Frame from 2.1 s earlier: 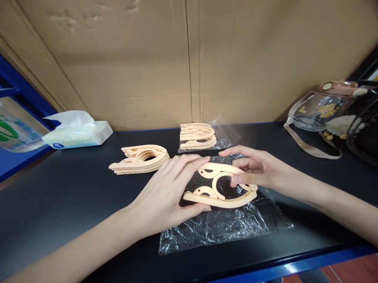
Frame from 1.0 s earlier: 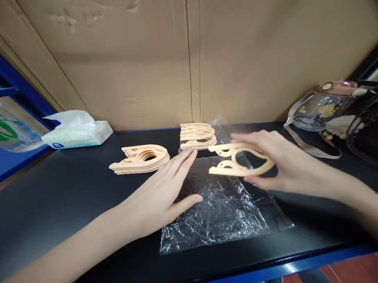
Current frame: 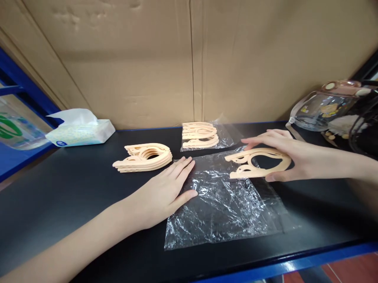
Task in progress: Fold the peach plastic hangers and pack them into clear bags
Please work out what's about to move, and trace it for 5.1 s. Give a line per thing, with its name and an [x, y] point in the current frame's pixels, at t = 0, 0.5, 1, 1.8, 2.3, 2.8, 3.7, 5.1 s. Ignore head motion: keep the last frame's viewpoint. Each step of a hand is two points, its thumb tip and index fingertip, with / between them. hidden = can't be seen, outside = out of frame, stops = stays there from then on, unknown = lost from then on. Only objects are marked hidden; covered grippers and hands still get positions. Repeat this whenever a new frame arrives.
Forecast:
peach folding plastic hanger: [259, 163] [253, 168] [238, 169] [219, 171] [207, 171] [205, 170] stops
peach folding plastic hanger: [144, 153] [144, 153] [144, 153] [144, 153] [144, 153] [144, 153] [146, 153] [247, 168]
left hand: [198, 192]/[194, 163] [197, 192]/[196, 164] [197, 193]/[197, 165] [199, 192]/[196, 162] [199, 190]/[196, 162] [200, 191]/[197, 161] [150, 166]/[152, 137] [200, 236]/[202, 156]
right hand: [265, 177]/[243, 144] [258, 183]/[237, 159] [245, 183]/[226, 148] [238, 177]/[226, 148] [228, 175]/[222, 150] [226, 175]/[221, 152] [237, 159]/[231, 145] [256, 187]/[236, 142]

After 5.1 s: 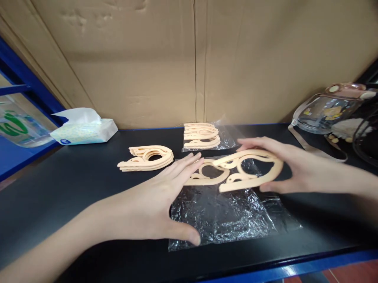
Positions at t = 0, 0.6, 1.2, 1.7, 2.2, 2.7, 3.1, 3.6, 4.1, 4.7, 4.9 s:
peach folding plastic hanger: [248, 170] [265, 185] [243, 204] [221, 208] [212, 207] stops
peach folding plastic hanger: [146, 156] [146, 156] [146, 156] [146, 156] [146, 156] [146, 156] [146, 156] [147, 156] [150, 155] [225, 193] [225, 189]
left hand: [200, 237]/[203, 157] [175, 250]/[195, 172] [180, 248]/[191, 171] [187, 234]/[193, 175] [188, 233]/[194, 176] [188, 234]/[194, 175] [156, 178]/[162, 141] [149, 164]/[150, 138] [153, 161]/[153, 136] [221, 218]/[222, 161] [220, 216]/[218, 154]
right hand: [257, 188]/[238, 144] [282, 197]/[248, 162] [272, 212]/[237, 166] [256, 209]/[227, 162] [245, 205]/[222, 162] [245, 186]/[228, 157] [242, 175]/[227, 150] [246, 187]/[226, 151] [241, 168]/[229, 148] [235, 230]/[215, 171] [236, 219]/[216, 166]

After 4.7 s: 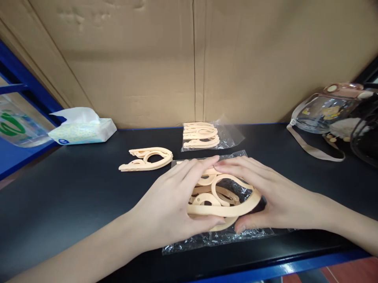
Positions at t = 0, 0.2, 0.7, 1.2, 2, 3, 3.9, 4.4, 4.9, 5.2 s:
peach folding plastic hanger: [202, 173] [202, 174] [200, 175] [201, 175] [203, 177] [206, 182] hidden hidden hidden hidden
peach folding plastic hanger: [223, 193] [224, 190] [271, 147] [265, 166] [258, 170] [216, 178] [207, 177] stops
clear plastic bag: [220, 212] [220, 212] [219, 204] [219, 204] [219, 206] [222, 212] [225, 207] [223, 206] [222, 205] [222, 203]
left hand: [220, 217]/[221, 161] [219, 216]/[217, 154] [187, 195]/[176, 186] [187, 196]/[181, 186] [196, 193]/[195, 164] [180, 178]/[196, 164] [184, 171]/[186, 173] [182, 168]/[187, 167] [195, 185]/[200, 160] [196, 191]/[205, 166]
right hand: [234, 229]/[215, 172] [235, 218]/[215, 166] [275, 161]/[261, 130] [278, 183]/[251, 152] [271, 183]/[245, 150] [242, 192]/[227, 147] [228, 183]/[221, 153] [228, 177]/[222, 149] [232, 182]/[225, 152] [233, 196]/[222, 150]

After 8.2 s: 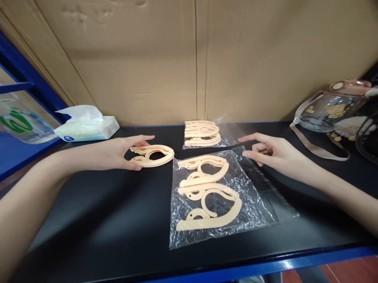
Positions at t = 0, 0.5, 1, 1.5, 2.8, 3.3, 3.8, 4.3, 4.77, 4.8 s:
peach folding plastic hanger: [149, 155] [204, 162] [214, 171] [224, 180] [235, 198] [218, 201] [211, 203] stops
left hand: [144, 164]/[152, 136] [195, 178]/[204, 146] [205, 191]/[212, 154] [217, 204]/[223, 153] [178, 229]/[200, 157] [181, 228]/[200, 157] [175, 217]/[200, 160] [179, 188]/[193, 153] [180, 185]/[193, 152] [180, 185]/[193, 152]
right hand: [244, 154]/[237, 144] [241, 159]/[232, 142] [237, 169]/[225, 150] [233, 198]/[218, 155] [266, 202]/[233, 159] [250, 203]/[222, 161] [245, 205]/[219, 164] [240, 185]/[223, 150] [242, 186]/[221, 160] [243, 186]/[221, 161]

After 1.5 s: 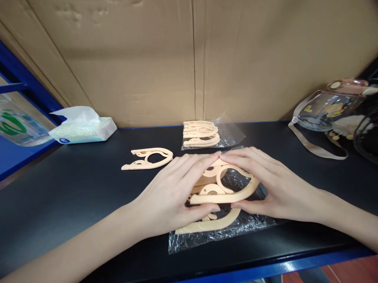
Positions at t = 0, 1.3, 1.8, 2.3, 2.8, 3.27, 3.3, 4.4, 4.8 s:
peach folding plastic hanger: [223, 182] [235, 200] [218, 204] [211, 206] stops
left hand: [217, 207]/[222, 154] [178, 234]/[199, 159] [181, 232]/[199, 159] [174, 220]/[199, 161] [178, 191]/[191, 155] [179, 187]/[192, 154] [179, 187]/[192, 154] [173, 189]/[194, 156] [176, 191]/[193, 157]
right hand: [233, 200]/[217, 156] [266, 203]/[232, 160] [250, 205]/[221, 162] [245, 207]/[219, 166] [240, 186]/[223, 150] [242, 187]/[221, 161] [243, 187]/[221, 162] [255, 198]/[228, 164] [243, 195]/[222, 161]

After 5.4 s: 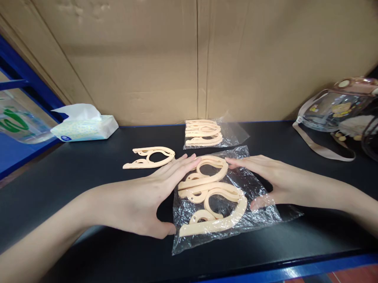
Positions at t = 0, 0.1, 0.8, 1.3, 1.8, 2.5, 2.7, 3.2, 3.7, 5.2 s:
peach folding plastic hanger: [149, 157] [149, 157] [149, 157] [210, 171] [234, 174] [280, 171] [275, 170] [234, 184] [215, 182] [218, 174]
left hand: [172, 226]/[198, 158] [167, 210]/[192, 151] [152, 166]/[156, 143] [200, 187]/[210, 144] [220, 211]/[217, 145] [201, 207]/[199, 156] [201, 207]/[199, 156] [197, 208]/[200, 155] [200, 207]/[203, 156] [246, 209]/[264, 196]
right hand: [253, 209]/[226, 160] [253, 208]/[227, 160] [259, 211]/[231, 165] [245, 194]/[235, 147] [241, 195]/[230, 150] [291, 178]/[263, 138] [287, 181]/[259, 135] [258, 201]/[234, 145] [246, 190]/[228, 146] [245, 180]/[229, 141]

